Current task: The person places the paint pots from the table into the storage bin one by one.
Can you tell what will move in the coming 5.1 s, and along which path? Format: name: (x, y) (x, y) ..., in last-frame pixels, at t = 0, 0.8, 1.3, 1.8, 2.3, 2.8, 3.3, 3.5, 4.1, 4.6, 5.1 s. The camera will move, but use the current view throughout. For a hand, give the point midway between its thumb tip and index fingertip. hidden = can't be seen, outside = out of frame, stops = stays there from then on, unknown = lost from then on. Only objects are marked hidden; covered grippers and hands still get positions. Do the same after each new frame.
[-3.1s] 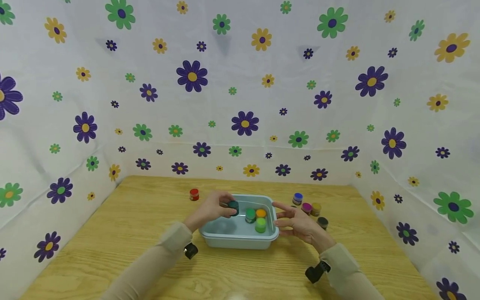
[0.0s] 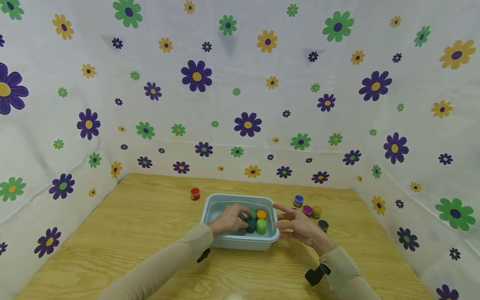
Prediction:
red paint pot: (195, 194) (195, 194) (195, 194) (195, 194) (195, 194) (195, 194) (196, 194) (196, 194) (196, 194) (201, 191) (205, 190)
left hand: (252, 220) (248, 209) (233, 195) (217, 190) (202, 185) (199, 187) (199, 190) (200, 191) (201, 190) (205, 188) (209, 187)

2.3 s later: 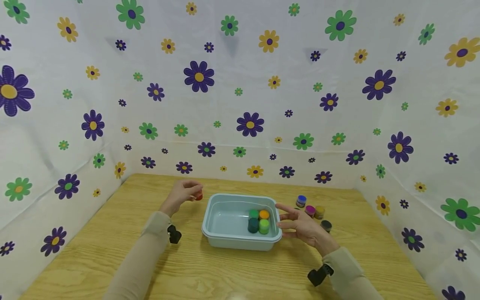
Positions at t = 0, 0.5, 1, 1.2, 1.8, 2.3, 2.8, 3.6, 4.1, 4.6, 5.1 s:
red paint pot: (199, 195) (199, 195) (198, 194) (198, 194) (198, 194) (204, 191) (207, 190) (219, 193) (228, 199) (237, 207) (240, 216)
left hand: (205, 185) (201, 187) (201, 190) (202, 191) (203, 190) (207, 188) (212, 187) (224, 190) (234, 196) (243, 205) (244, 213)

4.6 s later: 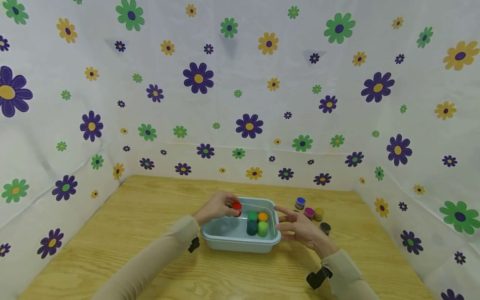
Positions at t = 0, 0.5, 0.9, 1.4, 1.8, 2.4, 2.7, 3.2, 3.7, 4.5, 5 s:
red paint pot: (236, 208) (239, 218) (236, 218) (239, 218) stops
left hand: (241, 207) (243, 215) (241, 215) (244, 214) (245, 214) (245, 214) (244, 211) (246, 204) (238, 195) (212, 197) (207, 206)
right hand: (275, 214) (275, 213) (275, 214) (275, 213) (275, 213) (275, 214) (275, 214) (275, 214) (275, 214) (278, 214) (286, 207)

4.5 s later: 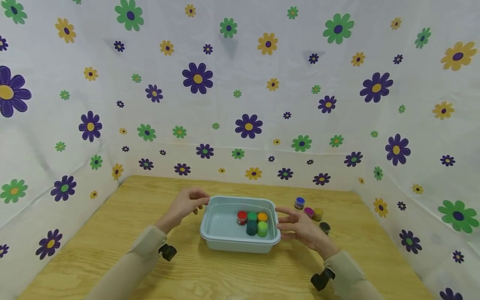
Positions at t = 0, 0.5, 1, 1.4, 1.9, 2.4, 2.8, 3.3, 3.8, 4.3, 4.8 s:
dark green paint pot with label: hidden hidden (293, 217) (293, 217) (290, 219) (290, 221) (289, 215) (283, 206) (270, 204) (256, 209) (248, 217)
left hand: (212, 197) (207, 206) (210, 210) stops
right hand: (277, 214) (285, 207) (292, 203) (293, 205) (288, 211) (286, 217) (285, 211) (279, 203) (268, 201) (254, 207) (245, 214)

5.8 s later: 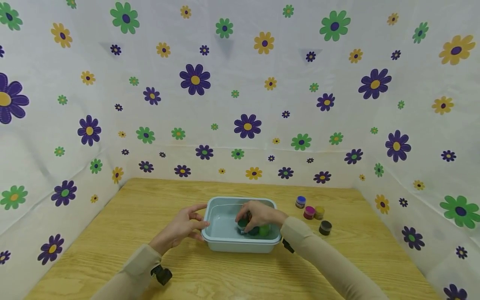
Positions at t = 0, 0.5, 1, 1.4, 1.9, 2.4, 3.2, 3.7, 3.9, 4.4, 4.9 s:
black paint pot: (325, 227) (325, 227) (325, 227) (325, 227) (325, 227) (325, 227) (325, 227) (324, 228) (324, 228) (323, 227) (312, 223)
right hand: (241, 224) (240, 225) (244, 214) (253, 202) (273, 196) (295, 200) (319, 210) (319, 221) (320, 224) (320, 223) (309, 220)

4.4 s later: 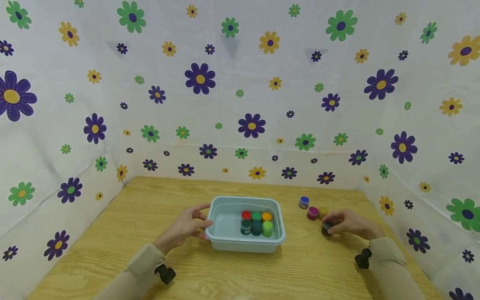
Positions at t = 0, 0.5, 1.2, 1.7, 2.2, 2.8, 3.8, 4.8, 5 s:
black paint pot: (327, 228) (316, 224) (289, 210) (275, 207) (256, 208) (244, 207) (237, 215) stops
right hand: (323, 224) (313, 221) (287, 206) (272, 205) (253, 206) (242, 205) (238, 213) stops

